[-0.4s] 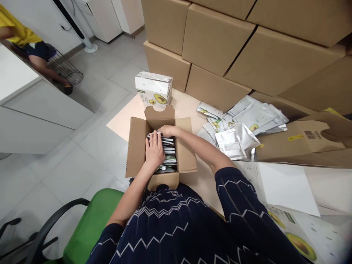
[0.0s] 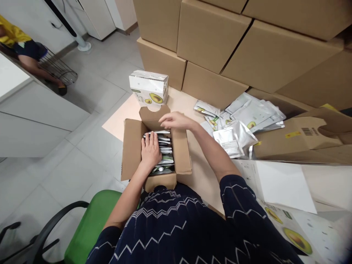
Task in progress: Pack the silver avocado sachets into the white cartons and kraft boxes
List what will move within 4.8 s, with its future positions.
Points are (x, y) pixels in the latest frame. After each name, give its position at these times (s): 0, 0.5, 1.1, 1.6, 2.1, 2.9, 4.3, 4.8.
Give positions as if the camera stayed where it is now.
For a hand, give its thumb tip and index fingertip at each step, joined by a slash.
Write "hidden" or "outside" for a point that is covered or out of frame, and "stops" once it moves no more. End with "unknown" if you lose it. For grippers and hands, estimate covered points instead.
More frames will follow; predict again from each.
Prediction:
silver avocado sachet: (222, 122) (222, 118) (215, 108) (157, 123) (153, 129) (154, 131) (174, 147) (173, 147)
left hand: (158, 151)/(155, 134) (158, 151)/(155, 135) (158, 151)/(155, 135) (158, 152)/(155, 135) (158, 153)/(156, 136) (173, 165)/(171, 157) (146, 174)/(144, 164) (127, 156)/(135, 154)
right hand: (162, 123)/(160, 123) (219, 117)/(218, 116) (240, 102)/(232, 102) (163, 112)/(161, 111) (159, 132)/(158, 128) (165, 113)/(169, 107) (182, 137)/(181, 130) (184, 137)/(182, 131)

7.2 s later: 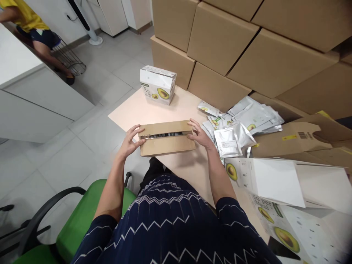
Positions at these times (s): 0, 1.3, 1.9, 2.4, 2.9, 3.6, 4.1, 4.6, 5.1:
kraft cardboard box: (167, 138) (147, 93) (147, 94) (145, 97) stops
white avocado carton: (267, 180) (267, 180) (267, 180) (267, 180) (270, 181) (179, 131) (173, 132) (172, 132) (169, 135)
silver avocado sachet: (226, 142) (226, 142) (226, 142) (226, 142) (226, 142) (226, 142) (226, 142) (226, 142) (195, 137)
left hand: (145, 140)/(143, 128) (134, 98)/(132, 85) (133, 101)/(132, 83) (167, 135)/(170, 128) (186, 159)/(190, 157) (172, 155)/(167, 142) (179, 168)/(189, 166) (168, 156)/(168, 150) (163, 155)/(163, 157)
right hand: (187, 136)/(187, 122) (150, 110)/(166, 94) (174, 124)/(179, 113) (276, 187)/(289, 190) (270, 178)/(264, 185) (187, 155)/(179, 146) (167, 171)/(165, 161) (177, 160)/(179, 147) (196, 143)/(203, 141)

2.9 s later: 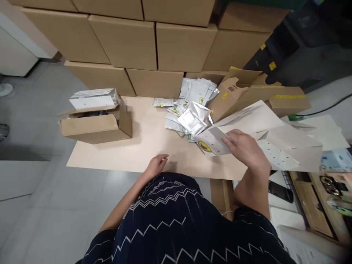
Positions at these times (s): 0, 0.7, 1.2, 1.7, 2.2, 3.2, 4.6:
white avocado carton: (231, 136) (148, 139) (143, 143) (144, 143) (143, 147) (154, 145) (154, 143)
silver avocado sachet: (190, 122) (190, 122) (190, 122) (190, 122) (168, 134) (159, 137) (158, 161)
left hand: (167, 159)/(170, 155) (153, 164)/(144, 155) (161, 173)/(168, 166) (151, 168)/(147, 162) (145, 170)/(147, 171) (155, 170)/(157, 168) (154, 168)/(150, 162)
right hand: (224, 136)/(226, 143) (160, 158)/(149, 155) (156, 182)/(149, 174) (161, 165)/(156, 153) (170, 139)/(175, 134) (161, 144)/(156, 142) (154, 164)/(159, 165)

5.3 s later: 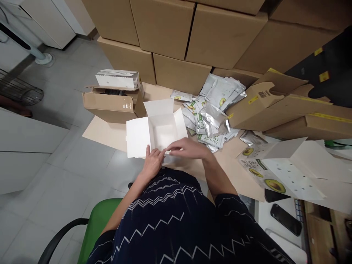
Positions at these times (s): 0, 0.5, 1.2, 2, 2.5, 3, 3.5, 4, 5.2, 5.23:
silver avocado sachet: (213, 118) (214, 117) (171, 121) (166, 147) (167, 151) (173, 150) (173, 150) (173, 150) hidden hidden
silver avocado sachet: hidden hidden (216, 127) (216, 127) (216, 127) (217, 125) (222, 123) (173, 127) (169, 147) (169, 148)
left hand: (163, 156)/(166, 149) (161, 156)/(165, 155) (161, 157)/(166, 154) (162, 156)/(166, 153) (163, 155)/(164, 142) (161, 156)/(168, 150) (161, 155)/(168, 151) (164, 155)/(167, 152) (163, 155)/(163, 150) (163, 155)/(163, 150)
right hand: (171, 151)/(168, 150) (199, 114)/(209, 106) (185, 122)/(183, 116) (166, 149)/(166, 150) (169, 152)/(168, 153) (203, 129)/(216, 119) (220, 132)/(221, 124) (186, 129)/(177, 126) unknown

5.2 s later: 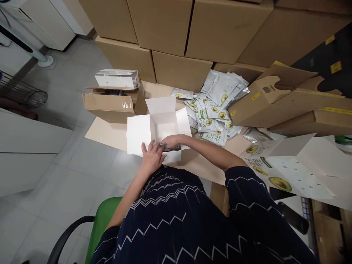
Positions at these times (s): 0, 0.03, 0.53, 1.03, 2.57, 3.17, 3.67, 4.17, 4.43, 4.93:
silver avocado sachet: (217, 111) (217, 111) (216, 112) (221, 116) (169, 141) (170, 140) (170, 140) (170, 140) hidden hidden
silver avocado sachet: hidden hidden hidden (208, 108) (208, 108) (208, 108) (208, 107) (208, 89) (168, 121) (165, 137)
left hand: (164, 154)/(164, 150) (164, 155)/(165, 149) (164, 155)/(165, 150) (164, 155)/(165, 151) (159, 143)/(163, 135) (159, 142)/(163, 143) (159, 143)/(163, 144) (159, 143)/(164, 144) (160, 143)/(164, 144) (162, 141)/(164, 143)

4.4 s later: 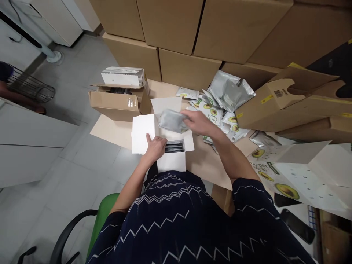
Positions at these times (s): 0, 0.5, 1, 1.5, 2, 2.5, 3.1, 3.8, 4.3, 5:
silver avocado sachet: (173, 121) (169, 136) (173, 139) (175, 139) (174, 139) (174, 139) (176, 138) hidden hidden hidden
silver avocado sachet: (212, 114) (212, 114) (212, 114) (212, 114) (212, 119) (221, 125) (215, 133) (166, 127) (172, 134) (174, 134)
left hand: (164, 143)/(167, 144) (166, 140)/(168, 143) (165, 137)/(168, 135) (164, 139)/(168, 142) (164, 138)/(167, 141) (163, 139)/(167, 141) (166, 139)/(169, 140) (166, 138)/(169, 140) (165, 138)/(167, 129) (162, 137)/(167, 139)
right hand: (185, 119)/(179, 118) (174, 138)/(173, 139) (170, 137)/(170, 138) (195, 120)/(204, 108) (205, 128)/(204, 119) (226, 132)/(227, 132) (222, 135)/(222, 133) (176, 127)/(170, 125) (173, 136)/(170, 137) (177, 122)/(173, 120)

